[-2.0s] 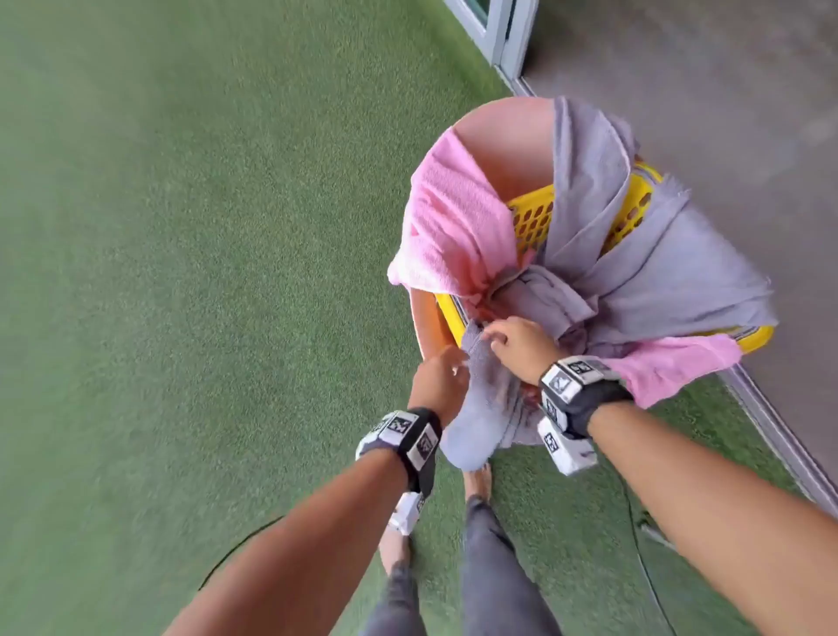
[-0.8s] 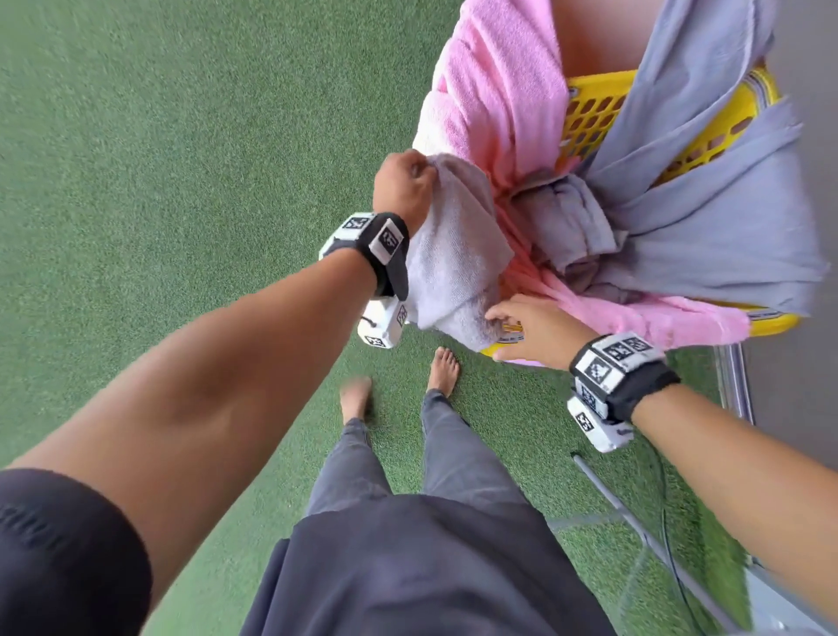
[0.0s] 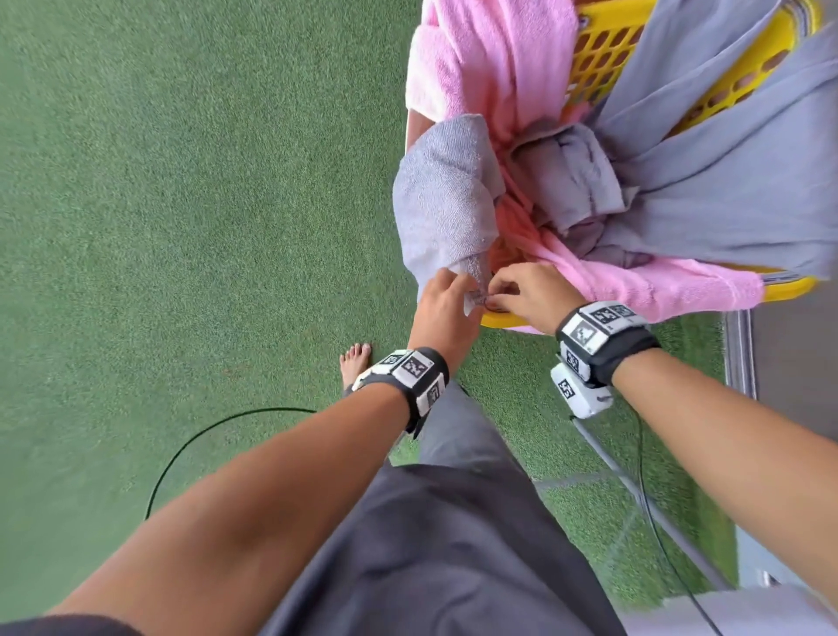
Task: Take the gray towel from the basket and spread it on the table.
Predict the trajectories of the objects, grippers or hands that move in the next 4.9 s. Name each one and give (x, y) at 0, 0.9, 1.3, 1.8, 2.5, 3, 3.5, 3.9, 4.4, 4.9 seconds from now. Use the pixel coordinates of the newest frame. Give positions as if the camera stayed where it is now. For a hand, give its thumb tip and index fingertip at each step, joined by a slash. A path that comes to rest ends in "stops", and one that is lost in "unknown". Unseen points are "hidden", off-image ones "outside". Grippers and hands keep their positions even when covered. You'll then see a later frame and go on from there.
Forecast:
gray towel: (448, 210) (48, 129) hidden outside outside outside outside outside outside outside
right hand: (488, 303)/(490, 300) outside unknown

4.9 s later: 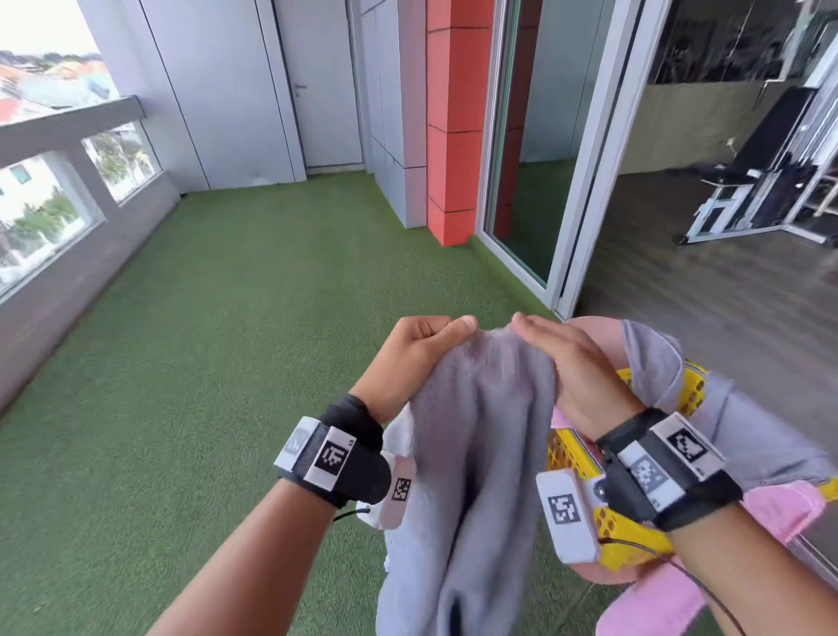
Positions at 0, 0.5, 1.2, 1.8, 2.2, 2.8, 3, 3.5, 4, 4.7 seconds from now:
gray towel: (471, 479) (452, 494) (466, 474) (490, 455) (452, 490) (475, 470) (518, 459) (653, 553) outside outside
left hand: (483, 321)/(459, 363) (486, 331)/(446, 369) (500, 322)/(469, 358) (464, 347)/(466, 362) (494, 343)/(473, 366) (504, 364)/(486, 400) (499, 366)/(473, 402) (688, 453)/(644, 478) outside outside
right hand: (506, 320)/(491, 334) (446, 372)/(462, 393) (473, 348)/(465, 365) (536, 318)/(526, 326) (501, 340)/(488, 338) (503, 365)/(513, 393) (581, 308)/(564, 332) (718, 466)/(690, 450) outside outside

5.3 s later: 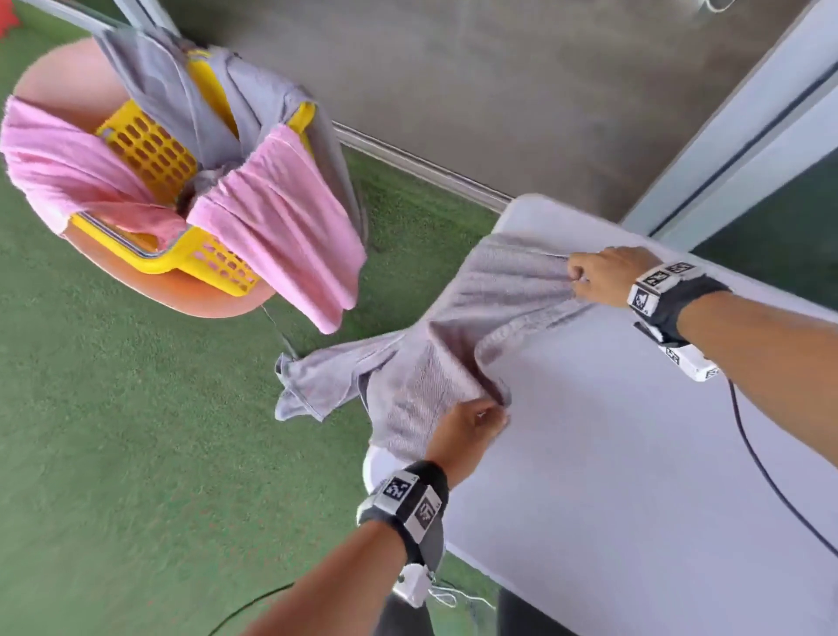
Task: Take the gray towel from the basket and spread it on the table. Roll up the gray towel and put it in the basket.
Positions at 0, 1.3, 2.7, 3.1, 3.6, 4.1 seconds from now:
gray towel: (432, 351) (778, 497) outside outside outside (707, 543)
left hand: (506, 413)/(500, 431) outside outside outside (540, 564)/(549, 547) (409, 462)/(431, 456)
right hand: (576, 286)/(580, 281) outside outside outside outside (635, 629)/(632, 607)

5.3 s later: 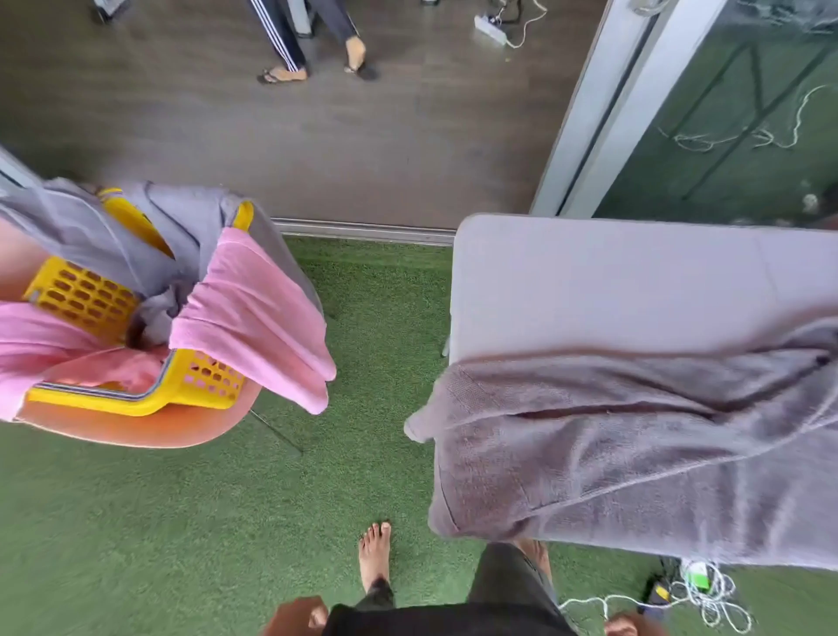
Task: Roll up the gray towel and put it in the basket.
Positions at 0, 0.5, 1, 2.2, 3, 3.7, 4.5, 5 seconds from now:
gray towel: (655, 452) (655, 452) (655, 452) (723, 424) (691, 368) (690, 332) (723, 354) (702, 366)

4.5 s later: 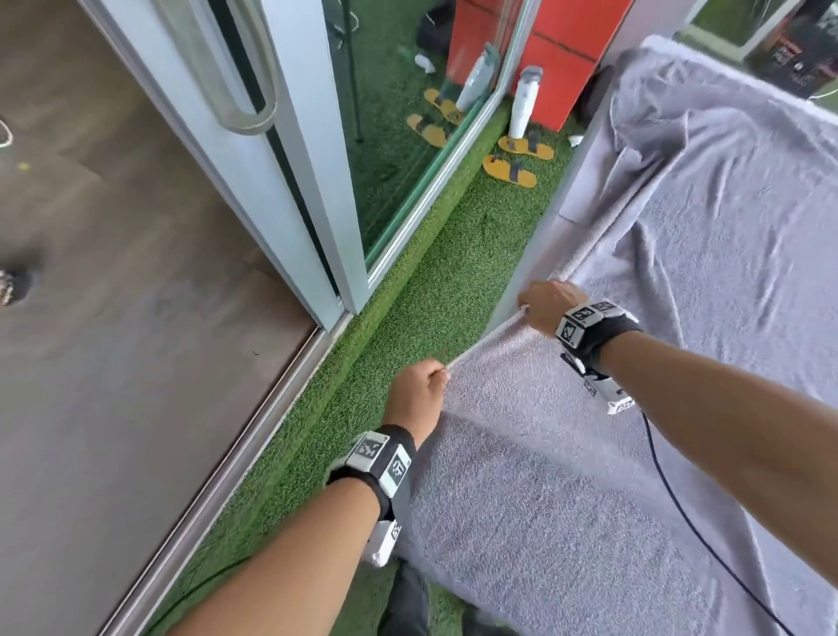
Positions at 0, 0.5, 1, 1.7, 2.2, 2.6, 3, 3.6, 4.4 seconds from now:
gray towel: (668, 341) (655, 354) stops
left hand: (443, 369)/(448, 381) (423, 410)/(406, 386) unknown
right hand: (521, 312)/(520, 309) (512, 307)/(486, 282) unknown

